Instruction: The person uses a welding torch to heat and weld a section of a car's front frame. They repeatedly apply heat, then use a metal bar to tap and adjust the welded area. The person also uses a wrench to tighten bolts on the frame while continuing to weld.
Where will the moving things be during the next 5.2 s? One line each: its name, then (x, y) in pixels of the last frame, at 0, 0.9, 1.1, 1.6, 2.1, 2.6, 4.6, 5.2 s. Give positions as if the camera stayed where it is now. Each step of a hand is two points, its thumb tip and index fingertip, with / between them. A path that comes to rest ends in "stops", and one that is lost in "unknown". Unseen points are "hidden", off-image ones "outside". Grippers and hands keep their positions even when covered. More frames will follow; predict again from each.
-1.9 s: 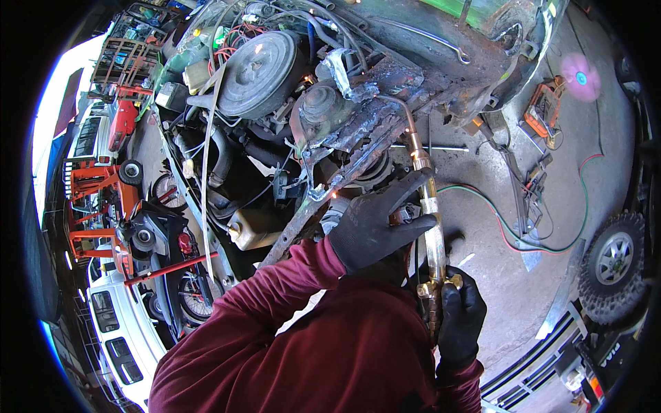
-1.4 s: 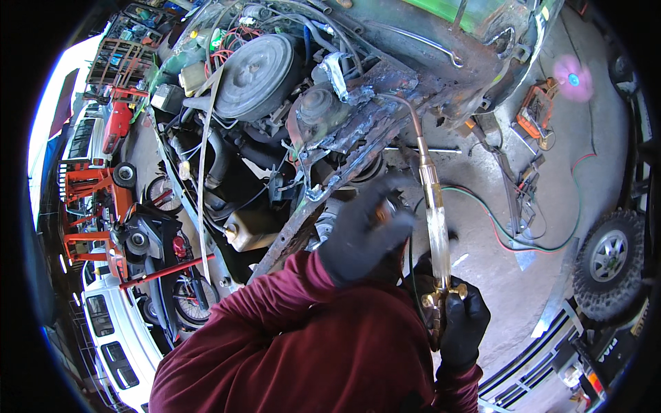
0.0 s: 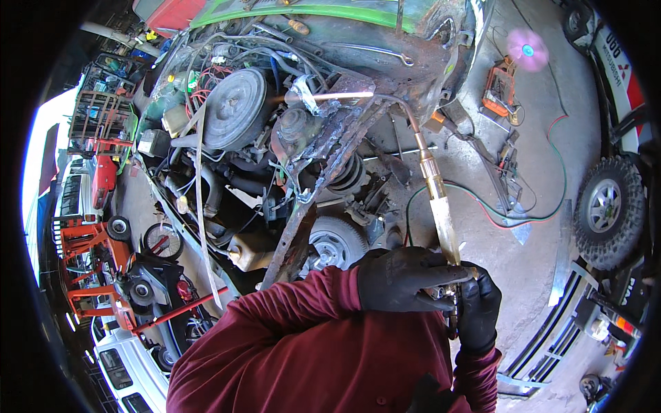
brass gas welding torch: (440, 209) (436, 209) (435, 206) (426, 202) (411, 205) (409, 198) (410, 197) (432, 189)
small lighter: (434, 292) (429, 293) (428, 288) (419, 274) (377, 205) (381, 201) (381, 204) (378, 220)
left hand: (445, 310)/(475, 270) (443, 305)/(459, 271) (442, 302)/(457, 267) (434, 292)/(445, 255) (400, 211)/(379, 169) (407, 209)/(379, 162) (409, 213)/(381, 160) (406, 227)/(385, 172)
right hand: (469, 278)/(459, 268) (468, 274)/(455, 265) (466, 270)/(454, 262) (459, 266)/(449, 257) (444, 260)/(436, 255) (441, 255)/(436, 253) (452, 253)/(447, 240) (465, 257)/(459, 245)

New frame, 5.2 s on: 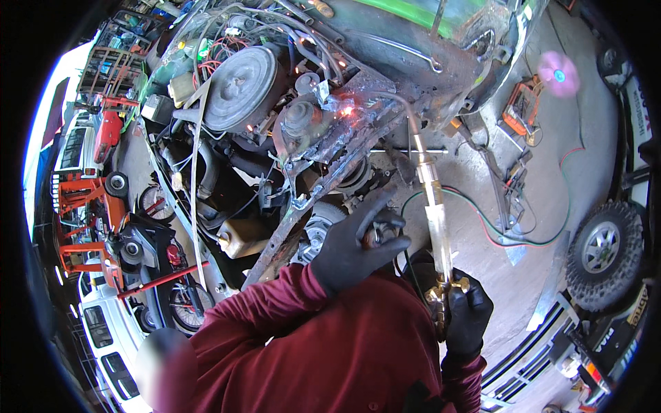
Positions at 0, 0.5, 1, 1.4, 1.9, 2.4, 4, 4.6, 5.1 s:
brass gas welding torch: (435, 212) (554, 188) (589, 162) (568, 136) (540, 136) (534, 109) (511, 124) (510, 145) (479, 138)
small lighter: (373, 237) (276, 131) hidden hidden hidden hidden hidden hidden hidden
bent scrap of sheet metal: (322, 93) hidden hidden hidden hidden hidden (398, 232) (389, 229) (389, 229)
left hand: (400, 248)/(389, 188) (308, 109)/(301, 91) (339, 76)/(314, 60) (284, 94)/(266, 95) (300, 100)/(288, 107) (316, 92)/(297, 78) (434, 249)/(404, 247) (407, 266)/(375, 284) (432, 286)/(420, 291)
right hand: (453, 289)/(451, 274) (536, 291)/(513, 278) (568, 248)/(565, 234) (578, 221)/(567, 207) (553, 223)/(547, 201) (573, 181)/(560, 167) (562, 143)/(548, 139) (566, 155)/(549, 146) (555, 159)/(531, 140)

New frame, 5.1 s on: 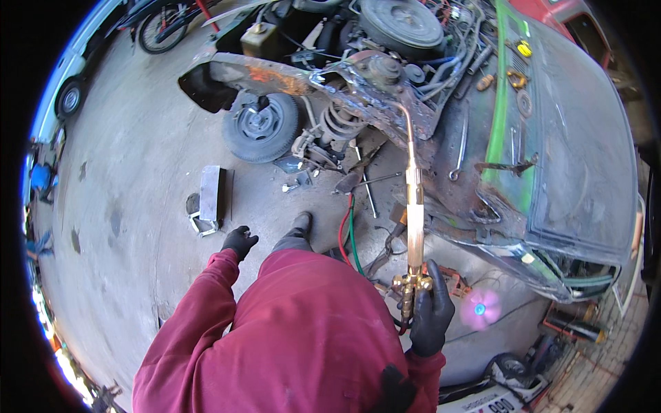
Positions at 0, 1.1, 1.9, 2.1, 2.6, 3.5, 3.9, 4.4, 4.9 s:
brass gas welding torch: (415, 209) (477, 159) (474, 159) (476, 145) stops
long steel offset wrench: (463, 142) (463, 142) (463, 142) (463, 142) (463, 142) (459, 153) (481, 172) (425, 140) (431, 136)
small lighter: hidden hidden hidden hidden (202, 127) (218, 42) (218, 41) (227, 38) (230, 38)
left hand: (257, 238)/(247, 229) (242, 241)/(233, 236) (248, 236)/(241, 231) (246, 232)/(240, 226) (211, 112)/(213, 98) (233, 39)/(231, 35) (234, 39)/(234, 35) (240, 38)/(239, 34) (241, 37)/(239, 32)
right hand: (420, 294)/(425, 267) (448, 199)/(474, 197) (444, 203)/(470, 192) (426, 192)/(449, 176) (447, 161)/(462, 145) (462, 161)/(459, 147) (485, 167)/(478, 154) (426, 151)/(434, 139) (427, 139)/(426, 121)

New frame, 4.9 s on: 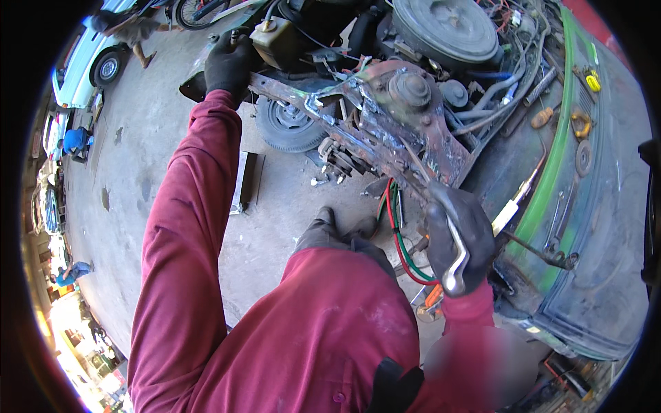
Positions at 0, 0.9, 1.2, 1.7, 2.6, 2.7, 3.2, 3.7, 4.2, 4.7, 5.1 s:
long steel offset wrench: (442, 212) (414, 230) (423, 222) (425, 227) (380, 229) (391, 207) (383, 201) (365, 212) (400, 155) (452, 149) (420, 150)
small lighter: (234, 38) (235, 41) (235, 39) (238, 37) (239, 37) (239, 37) (241, 38) (242, 38) (256, 37) stops
left hand: (245, 38)/(247, 30) (246, 41)/(246, 34) (245, 37)/(247, 30) (247, 37)/(247, 30) (248, 38)/(249, 31) (248, 38)/(249, 31) (249, 39)/(249, 32) (250, 39)/(250, 32) (258, 43)/(258, 34) stops
right hand: (434, 219)/(440, 189) (400, 236)/(411, 204) (412, 224)/(419, 191) (412, 229)/(417, 197) (376, 215)/(375, 185) (380, 208)/(382, 176) (371, 196)/(371, 162) (363, 186)/(363, 151) (392, 145)/(389, 108) (419, 129)/(414, 110) (429, 138)/(418, 119)

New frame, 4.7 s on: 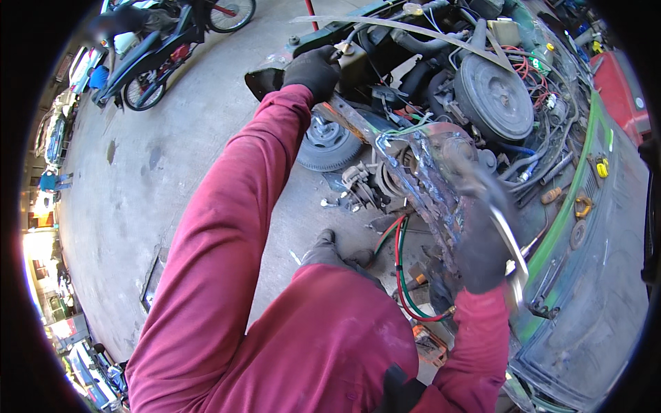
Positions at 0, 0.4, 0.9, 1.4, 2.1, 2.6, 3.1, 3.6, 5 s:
long steel offset wrench: (498, 217) (476, 212) (445, 235) (430, 230) (419, 269) (433, 303) (416, 233) (414, 216) (471, 254)
small lighter: (336, 55) (336, 54) (335, 54) (336, 54) (338, 55) (343, 66) stops
left hand: (336, 63)/(335, 54) (334, 61)/(334, 51) (337, 63)/(335, 54) (344, 66)/(344, 54) (339, 61)/(337, 49) (345, 70)/(349, 58) (344, 73)/(354, 62) stops
right hand: (467, 192)/(467, 176) (472, 200)/(467, 183) (438, 217)/(443, 193) (430, 217)/(435, 191) (443, 281)/(448, 227) (433, 302)/(434, 283) (388, 270)/(417, 247) (389, 257)/(414, 236) (421, 257)/(449, 235)

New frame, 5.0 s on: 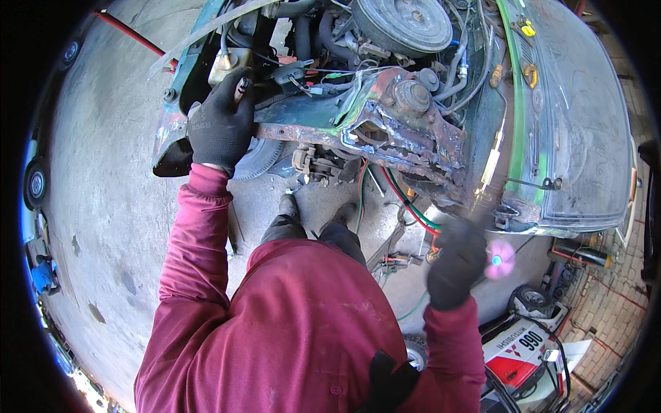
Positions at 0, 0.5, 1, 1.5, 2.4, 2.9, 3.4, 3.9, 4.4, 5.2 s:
long steel offset wrench: (490, 196) (454, 166) (412, 173) (498, 186) (423, 181) (406, 171) (408, 177) (409, 176) (408, 175) (419, 183)
small lighter: (242, 88) (237, 86) (234, 88) (233, 89) (231, 89) (228, 93) (223, 94) (224, 95) (222, 94) (216, 94)
left hand: (248, 92)/(248, 70) (244, 92)/(243, 74) (243, 89)/(241, 73) (242, 86)/(241, 73) (243, 87)/(240, 71) (241, 92)/(240, 76) (238, 97)/(240, 78) (236, 98)/(241, 79) (237, 97)/(240, 79) (232, 98)/(235, 81)
right hand: (452, 221)/(461, 189) (449, 206)/(452, 187) (429, 209)/(424, 198) (441, 213)/(436, 187) (432, 229)/(438, 200) (413, 226)/(417, 193) (421, 223)/(424, 193) (421, 224)/(425, 192) (416, 224)/(422, 191) (438, 231)/(441, 202)

